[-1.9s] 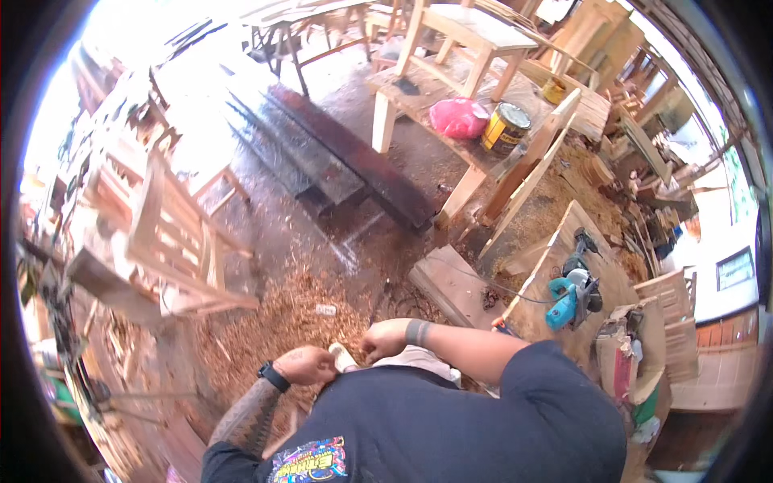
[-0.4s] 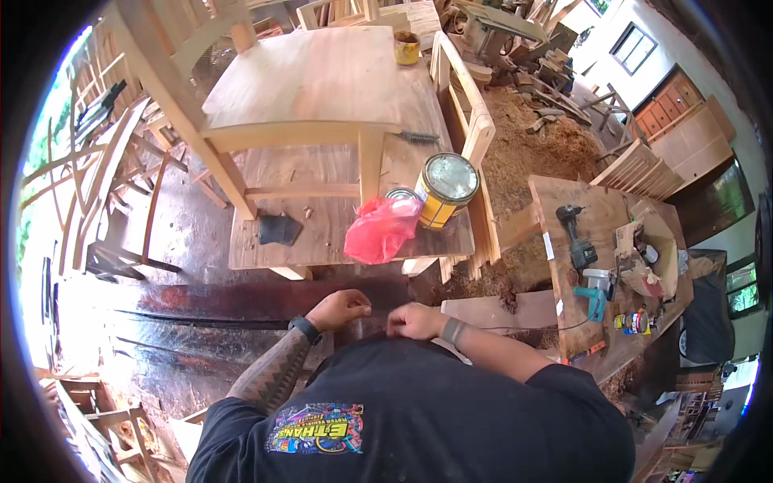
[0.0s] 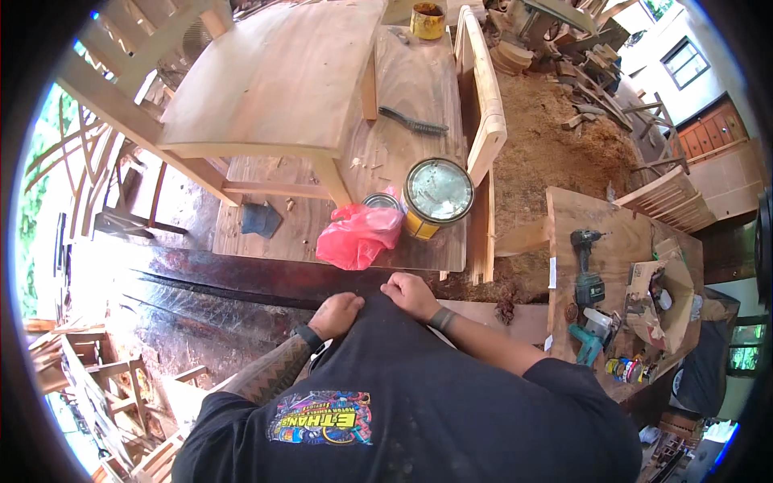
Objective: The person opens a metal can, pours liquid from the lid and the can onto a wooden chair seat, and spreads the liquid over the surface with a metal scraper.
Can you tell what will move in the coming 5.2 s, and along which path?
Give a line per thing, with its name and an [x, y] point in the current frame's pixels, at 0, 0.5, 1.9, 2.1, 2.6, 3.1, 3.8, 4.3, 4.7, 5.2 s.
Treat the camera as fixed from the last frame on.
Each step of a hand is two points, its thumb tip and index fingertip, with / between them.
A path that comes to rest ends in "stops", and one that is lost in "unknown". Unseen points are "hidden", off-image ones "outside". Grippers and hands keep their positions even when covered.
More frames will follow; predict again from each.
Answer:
pink plastic bag: [356, 238] [365, 236] [394, 268] [399, 277] [530, 280] [631, 250] stops
small yellow metal can: [382, 206] [382, 206] [392, 225] [401, 228] [384, 242] [396, 225] [382, 223] stops
round metal lid of the large can: [438, 190] [438, 190] [438, 190] [438, 190] [438, 190] [438, 190] [435, 190] [440, 192] [421, 201] [343, 289]
left hand: [366, 302]/[358, 308] [375, 237]/[372, 226] [385, 229]/[390, 195] [397, 235]/[402, 198] [375, 254]/[388, 207] [392, 236]/[397, 194] [417, 258]/[414, 239] [443, 221]/[428, 158] [413, 253]/[408, 178] [354, 335]/[323, 267]
right hand: [381, 285]/[390, 286] [394, 266]/[404, 265] [432, 293]/[435, 300] [440, 302]/[445, 305] [594, 271]/[584, 263] [601, 237]/[598, 241] [435, 165]/[446, 151] [430, 152]/[442, 146] [445, 146]/[444, 148] [446, 173]/[441, 174]

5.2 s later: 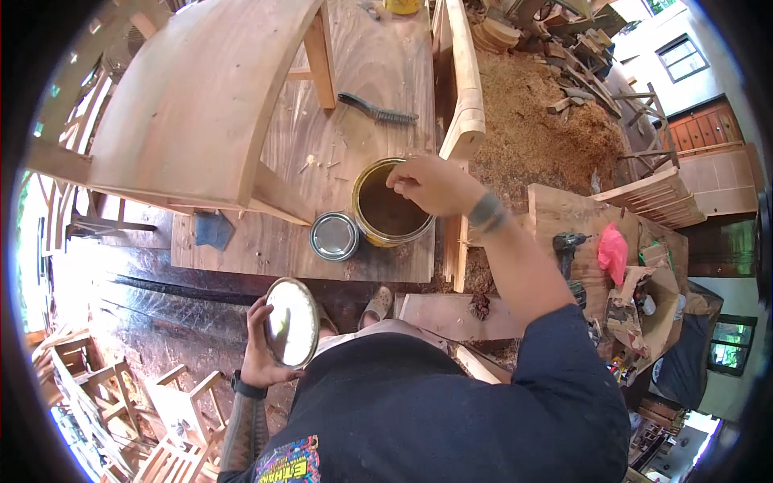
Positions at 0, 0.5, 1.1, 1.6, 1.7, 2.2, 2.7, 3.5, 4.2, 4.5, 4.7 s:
round metal lid of the large can: [291, 322] [300, 335] [394, 200] [407, 194] [407, 192] [393, 184] stops
left hand: [306, 373]/[267, 301] [314, 381]/[280, 317] [384, 248]/[378, 186] [412, 238]/[409, 178] [412, 230]/[405, 172] [254, 278]/[246, 253] [192, 156]/[180, 109] [93, 171]/[108, 120] [150, 114]/[132, 104] [175, 119]/[153, 106] [200, 114]/[178, 87]
right hand: [402, 187]/[398, 186] [448, 203]/[444, 201] [458, 244]/[457, 241] [440, 288]/[442, 284] [423, 290]/[427, 283] [375, 287]/[382, 280] [335, 191]/[352, 174] [223, 28]/outside [115, 118]/[121, 84] outside [379, 2]/[397, 2]

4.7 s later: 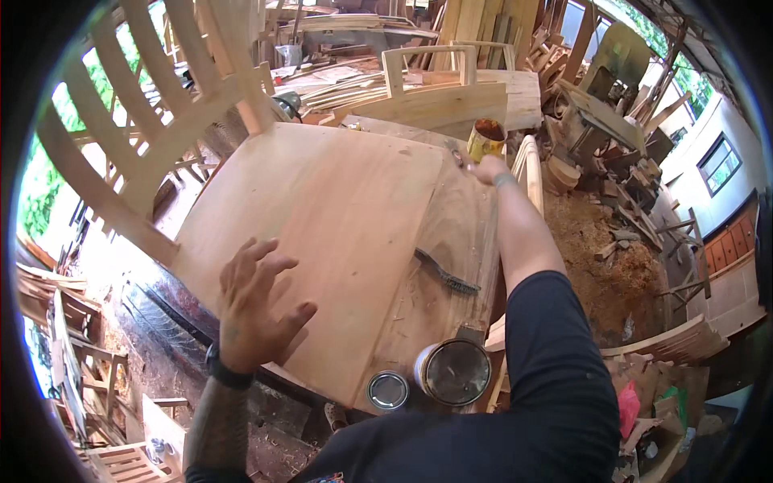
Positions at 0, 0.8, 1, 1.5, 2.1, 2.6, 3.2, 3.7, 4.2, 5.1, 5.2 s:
metal scraper with black and orange handle: [460, 159] hidden hidden hidden [463, 155] [482, 445] [359, 420] [421, 431] [406, 422] [399, 422] [399, 419]
left hand: [307, 301]/[287, 263] [325, 316]/[298, 262] [323, 316]/[296, 265] [324, 311]/[303, 256] [297, 301]/[276, 273] [252, 365]/[250, 361] [319, 433]/[320, 423] [327, 422]/[329, 412] [386, 389]/[397, 372] [372, 398]/[401, 369] [369, 399]/[399, 369]
right hand: [465, 162]/[480, 162] [436, 176]/[443, 172] [436, 172]/[443, 168] [444, 174]/[451, 169] [469, 149]/[480, 149] [501, 422]/[493, 409] [356, 433]/[356, 434] [421, 434]/[418, 437] [410, 427]/[406, 434] [392, 428]/[392, 429] [392, 427]/[395, 428]

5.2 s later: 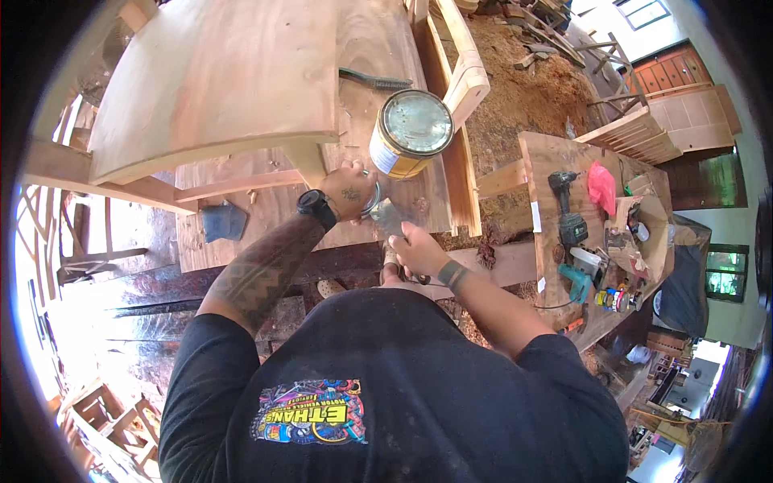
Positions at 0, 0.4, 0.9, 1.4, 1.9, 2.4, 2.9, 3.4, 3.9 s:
metal scraper with black and orange handle: [394, 227] [390, 223] [405, 223] [399, 211] [400, 210] [390, 212] [399, 201] [395, 207] [402, 192]
left hand: [353, 221]/[369, 172] [350, 219]/[365, 174] [351, 217]/[373, 173] [358, 215]/[389, 169] [355, 221]/[388, 183] [351, 223]/[377, 176] [378, 215]/[362, 165] [378, 214]/[368, 166] [379, 224]/[379, 169]
right hand: [392, 236]/[394, 240] [392, 233]/[400, 229] [402, 224]/[406, 231] [391, 209]/[397, 190] [394, 217]/[402, 218] [382, 217]/[392, 205] [397, 207]/[410, 206] [391, 214]/[397, 207] [399, 199]/[413, 195]

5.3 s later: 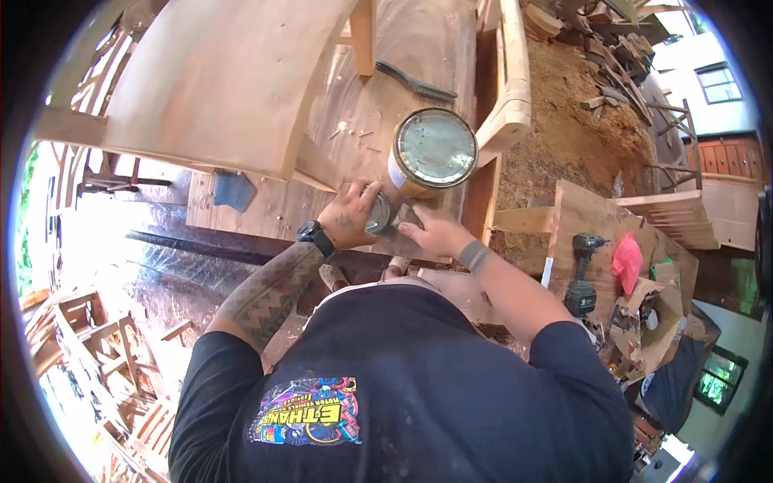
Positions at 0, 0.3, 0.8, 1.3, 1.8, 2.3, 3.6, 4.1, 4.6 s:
left hand: [376, 230]/[381, 181] [378, 229]/[381, 181] [383, 230]/[384, 178] [383, 232]/[386, 181] [362, 238]/[393, 195] [379, 231]/[380, 178] [378, 229]/[384, 191] stops
right hand: [399, 224]/[411, 214] [397, 222]/[413, 211] [395, 223]/[414, 220] [401, 225]/[411, 211] [395, 225]/[411, 216] [392, 227]/[400, 213] [406, 228]/[408, 214] [416, 95]/[427, 100] [411, 109]/[434, 43]

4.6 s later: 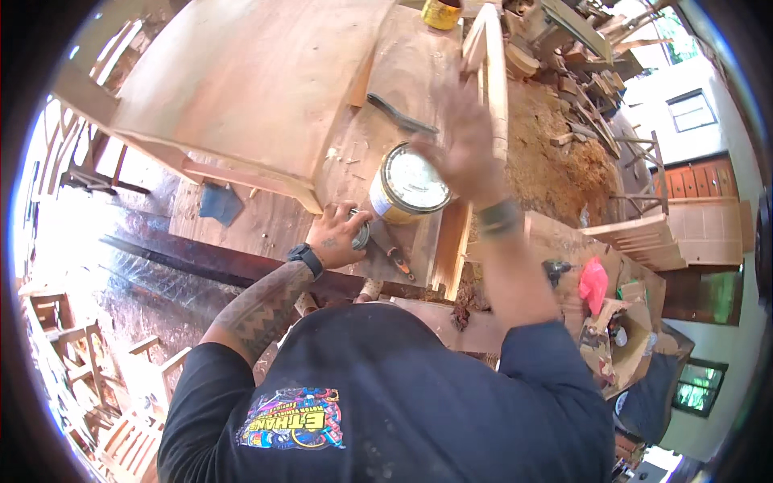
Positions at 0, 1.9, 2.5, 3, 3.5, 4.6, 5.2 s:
metal scraper with black and orange handle: [393, 251] [393, 251] [393, 251] [393, 251] [390, 256] [374, 277] [364, 264]
left hand: [360, 249]/[366, 214] [425, 197]/[415, 194] [357, 274]/[356, 265] [345, 244]/[372, 216] [338, 253]/[367, 209] [339, 256]/[364, 206] [336, 255]/[375, 225]
right hand: [410, 140]/[433, 85] [534, 163]/[550, 136] unknown

